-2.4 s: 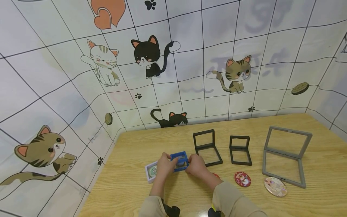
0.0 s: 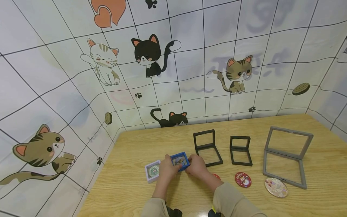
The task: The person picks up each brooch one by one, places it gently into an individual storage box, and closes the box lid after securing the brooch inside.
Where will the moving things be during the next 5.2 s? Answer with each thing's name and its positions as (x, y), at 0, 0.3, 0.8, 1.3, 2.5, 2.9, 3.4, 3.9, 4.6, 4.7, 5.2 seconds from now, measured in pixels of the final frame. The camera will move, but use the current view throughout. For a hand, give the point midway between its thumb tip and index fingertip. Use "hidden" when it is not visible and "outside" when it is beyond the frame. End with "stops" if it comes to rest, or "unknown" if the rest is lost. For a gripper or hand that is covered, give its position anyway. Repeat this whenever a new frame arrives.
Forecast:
red paw-print brooch: (216, 178) (216, 178) (216, 178) (216, 178) (216, 178) (213, 181) (212, 182) (211, 179) (209, 172) (209, 171) (208, 167)
left hand: (178, 162) (178, 162) (178, 163) (177, 163) (201, 173) (207, 183) (209, 185) (207, 180) (206, 172) (206, 171) (206, 167)
right hand: (189, 167) (190, 167) (190, 167) (190, 167) (215, 171) (219, 180) (219, 183) (217, 179) (215, 172) (215, 171) (215, 168)

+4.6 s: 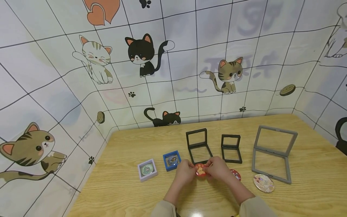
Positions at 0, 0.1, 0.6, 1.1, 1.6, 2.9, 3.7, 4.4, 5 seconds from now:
red paw-print brooch: (201, 170) (201, 169) (201, 165) (201, 162) (200, 159) (200, 156) stops
left hand: (198, 170) (198, 169) (198, 165) (198, 163) (199, 159) (199, 155) stops
right hand: (207, 170) (207, 169) (207, 165) (206, 163) (207, 160) (207, 156) stops

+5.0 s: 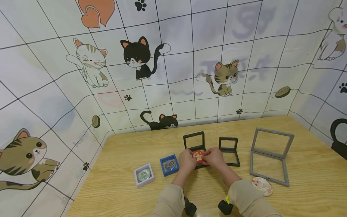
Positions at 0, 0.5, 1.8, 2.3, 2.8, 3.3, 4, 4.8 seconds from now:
left hand: (197, 157) (197, 157) (196, 160) (194, 155) (186, 143) (188, 141) (190, 142) (192, 143)

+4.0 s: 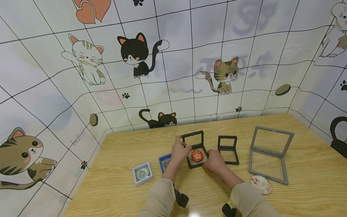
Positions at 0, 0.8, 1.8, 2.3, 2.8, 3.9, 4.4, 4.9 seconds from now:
left hand: (188, 140) (191, 142) (193, 152) (194, 156) (194, 157) (196, 160) stops

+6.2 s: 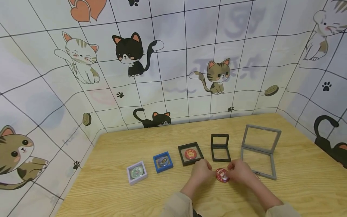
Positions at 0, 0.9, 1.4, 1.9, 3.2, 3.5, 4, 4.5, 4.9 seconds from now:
red brooch with white cartoon figure: (222, 175) (222, 174) (221, 170) (220, 166) (221, 156) (221, 155) stops
left hand: (216, 173) (218, 174) (217, 170) (216, 166) (218, 156) (218, 155) stops
right hand: (229, 173) (229, 174) (228, 171) (227, 167) (227, 157) (227, 156) stops

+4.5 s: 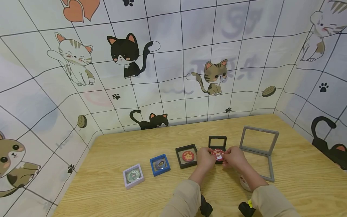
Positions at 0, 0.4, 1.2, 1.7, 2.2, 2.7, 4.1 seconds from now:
left hand: (215, 155) (216, 155) (216, 155) (217, 155) (217, 157) (217, 157) (214, 142)
right hand: (225, 156) (226, 156) (226, 157) (226, 157) (225, 157) (226, 157) (225, 164)

